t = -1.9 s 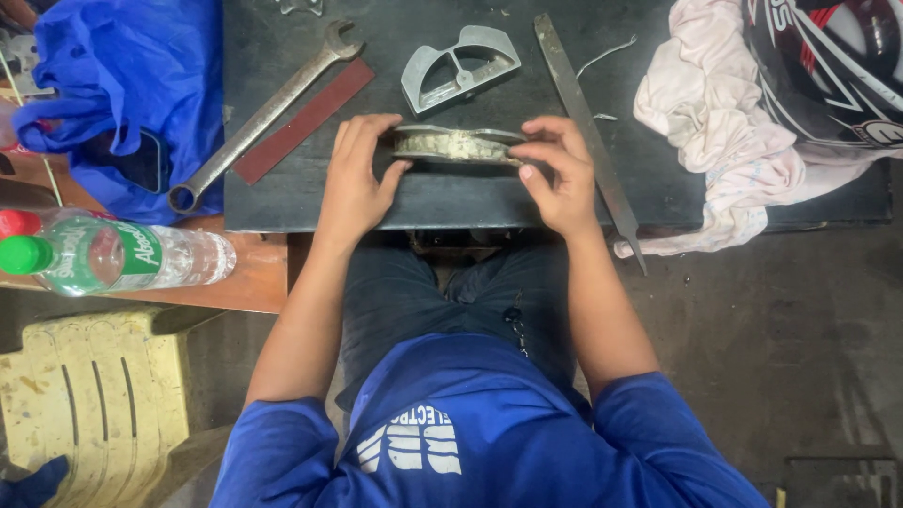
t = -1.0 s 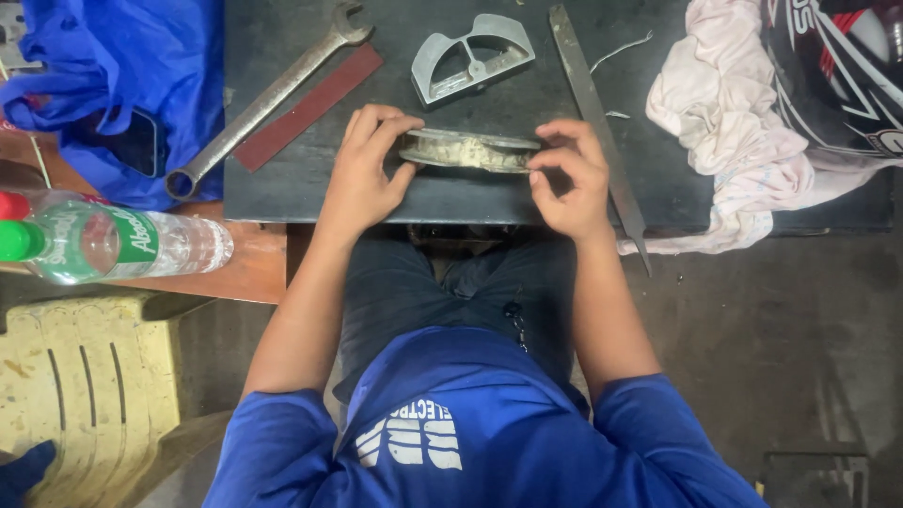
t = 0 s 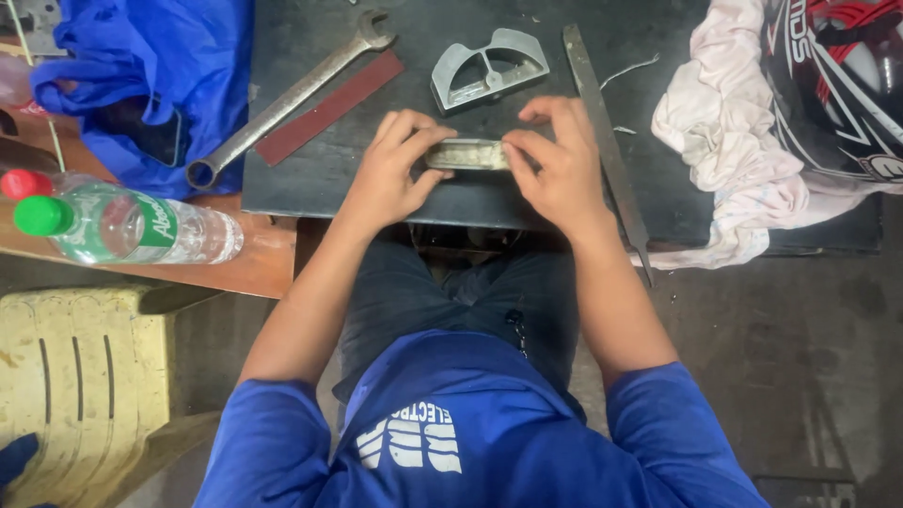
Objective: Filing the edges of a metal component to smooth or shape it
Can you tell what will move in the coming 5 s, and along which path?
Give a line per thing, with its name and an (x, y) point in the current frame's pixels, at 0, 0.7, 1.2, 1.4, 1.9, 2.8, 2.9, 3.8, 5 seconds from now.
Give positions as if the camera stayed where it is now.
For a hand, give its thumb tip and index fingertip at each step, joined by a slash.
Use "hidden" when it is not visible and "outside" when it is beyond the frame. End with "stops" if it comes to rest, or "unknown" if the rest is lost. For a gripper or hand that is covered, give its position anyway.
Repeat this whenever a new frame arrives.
gray metal bracket with yellowish tape residue: (473, 155) (495, 152) (492, 147) (490, 145) (491, 151) (502, 158) (505, 159) (505, 170) (512, 149)
left hand: (451, 171)/(454, 138) (482, 169)/(483, 136) (482, 163)/(482, 130) (481, 166)/(481, 125) (485, 170)/(480, 133) (497, 178)/(496, 140) (501, 182)/(499, 140) (500, 186)/(498, 152) (498, 182)/(491, 135)
right hand: (507, 139)/(511, 143) (540, 136)/(536, 146) (528, 139)/(527, 140) (524, 133)/(530, 140) (524, 140)/(531, 150) (537, 163)/(546, 140) (543, 162)/(550, 131) (507, 183)/(524, 165) (440, 236)/(426, 245)

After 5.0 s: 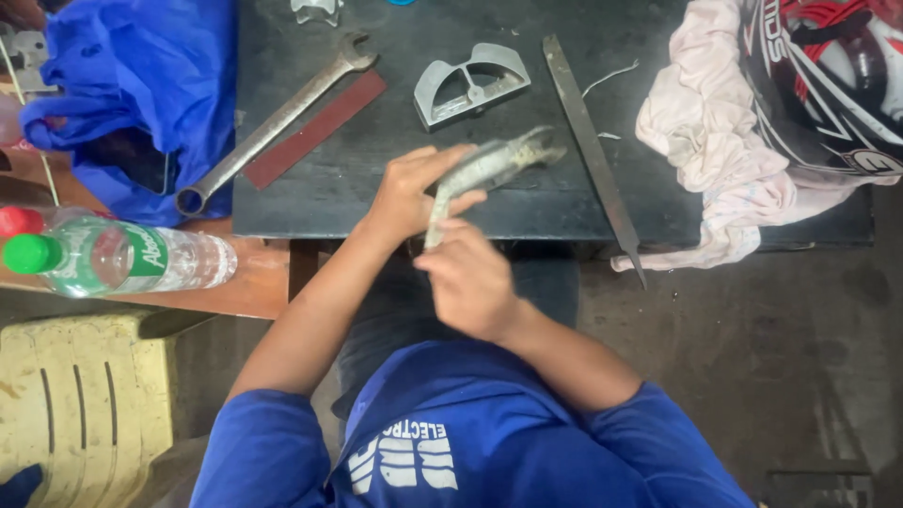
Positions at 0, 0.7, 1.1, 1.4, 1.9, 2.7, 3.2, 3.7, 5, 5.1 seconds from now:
gray metal bracket with yellowish tape residue: (497, 162) (499, 154) (509, 167) (480, 132) (485, 173) stops
long strip of yellowish tape: (439, 216) (487, 202) (521, 247) (578, 331) (628, 406) (576, 452) (557, 471) (627, 436) hidden hidden
left hand: (484, 196)/(474, 151) (478, 199)/(466, 163) (473, 197)/(465, 184) (470, 180)/(438, 183) (434, 238)/(446, 209) outside outside outside (669, 266)/(671, 249) (669, 270)/(676, 250)
right hand: (427, 253)/(413, 263) (511, 223)/(546, 213) (572, 289)/(596, 302) (613, 296)/(624, 297) (645, 387)/(645, 389) (603, 427)/(591, 431) (580, 450)/(584, 450) (643, 428)/(640, 420) (628, 279)/(643, 253) (627, 287)/(635, 268)

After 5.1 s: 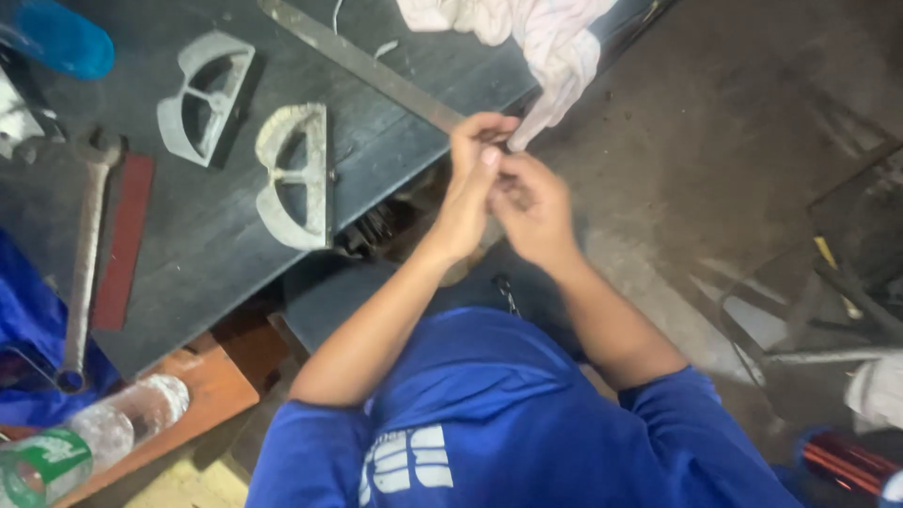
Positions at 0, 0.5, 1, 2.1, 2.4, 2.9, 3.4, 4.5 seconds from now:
gray metal bracket with yellowish tape residue: (295, 176) (295, 176) (295, 176) (297, 174) (307, 160) (280, 182) (280, 191) (281, 189)
left hand: (490, 152)/(497, 123) (354, 293)/(331, 277) (316, 288)/(287, 294) (301, 251)/(257, 237) (311, 229)/(255, 167) (266, 252)/(223, 182) (275, 242)/(209, 191) (247, 202)/(251, 214)
right hand: (488, 184)/(487, 159) (615, 180)/(634, 148) (506, 245)/(499, 212) (355, 101)/(345, 85) (367, 81)/(343, 58) (356, 88)/(336, 68) (255, 158)/(240, 154) (268, 202)/(258, 197)

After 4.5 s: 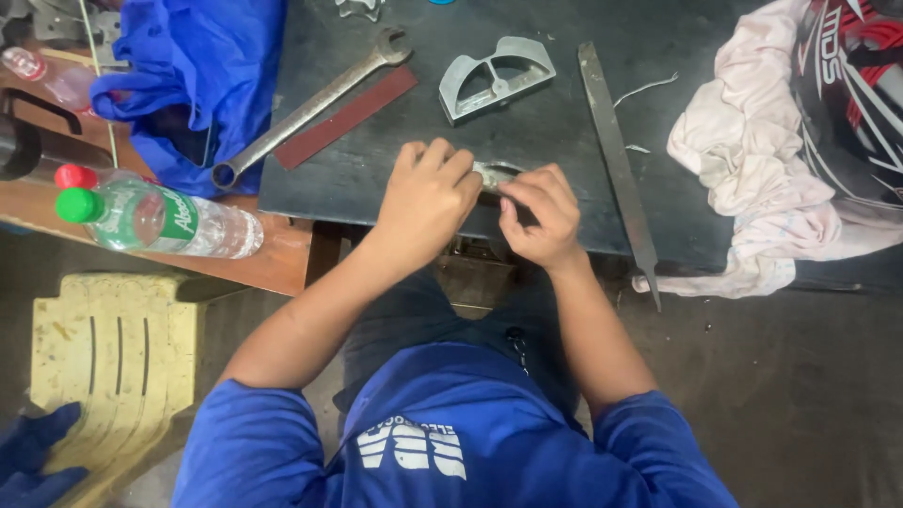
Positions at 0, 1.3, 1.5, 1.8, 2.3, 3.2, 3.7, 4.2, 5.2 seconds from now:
gray metal bracket with yellowish tape residue: (487, 183) (478, 181) (470, 178) (471, 176) (471, 174) (466, 176) (467, 174) (473, 171) (480, 176)
small crumpled scrap of tape: hidden hidden (419, 126) (423, 146) (432, 116) (448, 66) (480, 45) (513, 23) (513, 23)
left hand: (478, 180)/(470, 188) (451, 149)/(447, 143) (403, 123)/(403, 127) (416, 141)/(413, 133) (374, 137)/(372, 107) (444, 79)/(458, 62) (487, 44)/(452, 67) (468, 189)/(459, 144) (458, 201)/(467, 186)

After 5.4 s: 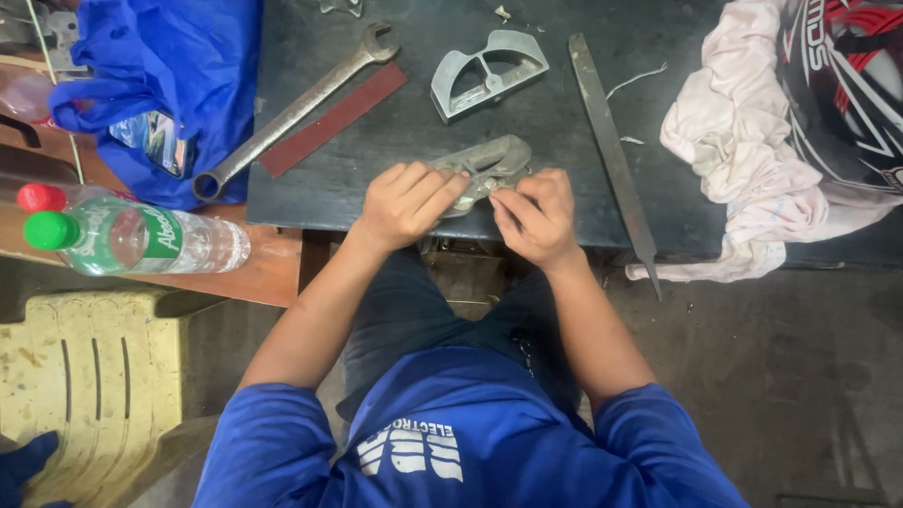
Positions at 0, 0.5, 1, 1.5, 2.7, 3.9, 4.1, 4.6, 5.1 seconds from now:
gray metal bracket with yellowish tape residue: (474, 172) (479, 177) (475, 172) (461, 143) (470, 156) (467, 160) (472, 174) (482, 184) (477, 175)
left hand: (454, 202)/(467, 180) (454, 209)/(464, 177) (469, 193)/(459, 166) (454, 154)/(429, 118) (468, 169)/(447, 135) (468, 173)/(452, 137) (463, 183)/(457, 159) (449, 215)/(457, 191) (465, 181)/(458, 167)
right hand: (495, 198)/(495, 195) (500, 196)/(498, 194) (509, 198)/(509, 193) (541, 148)/(546, 151) (522, 153)/(514, 162) (520, 178)/(518, 173) (522, 185)/(522, 181) (542, 175)/(538, 184) (543, 176)/(539, 167)

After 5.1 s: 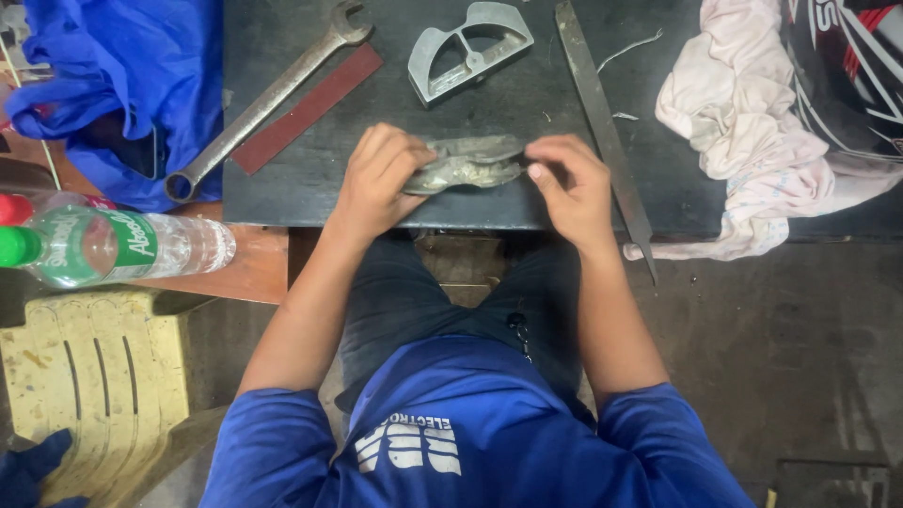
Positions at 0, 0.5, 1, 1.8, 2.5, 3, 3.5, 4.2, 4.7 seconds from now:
gray metal bracket with yellowish tape residue: (460, 164) (464, 163) (468, 165) (453, 144) (453, 138) (442, 139) stops
left hand: (447, 171)/(438, 157) (453, 167)/(440, 152) (453, 170)/(444, 154) (441, 139)/(426, 106) (436, 125)/(422, 95) (411, 117)/(418, 95) (411, 115)/(417, 94) (417, 117)/(417, 96) (419, 116)/(415, 96)
right hand: (531, 161)/(526, 152) (516, 173)/(517, 169) (519, 170)/(518, 177) (551, 147)/(550, 142) (522, 143)/(516, 137) (471, 119)/(469, 103) (465, 106)/(478, 118) (469, 107)/(490, 123) (477, 102)/(493, 120)

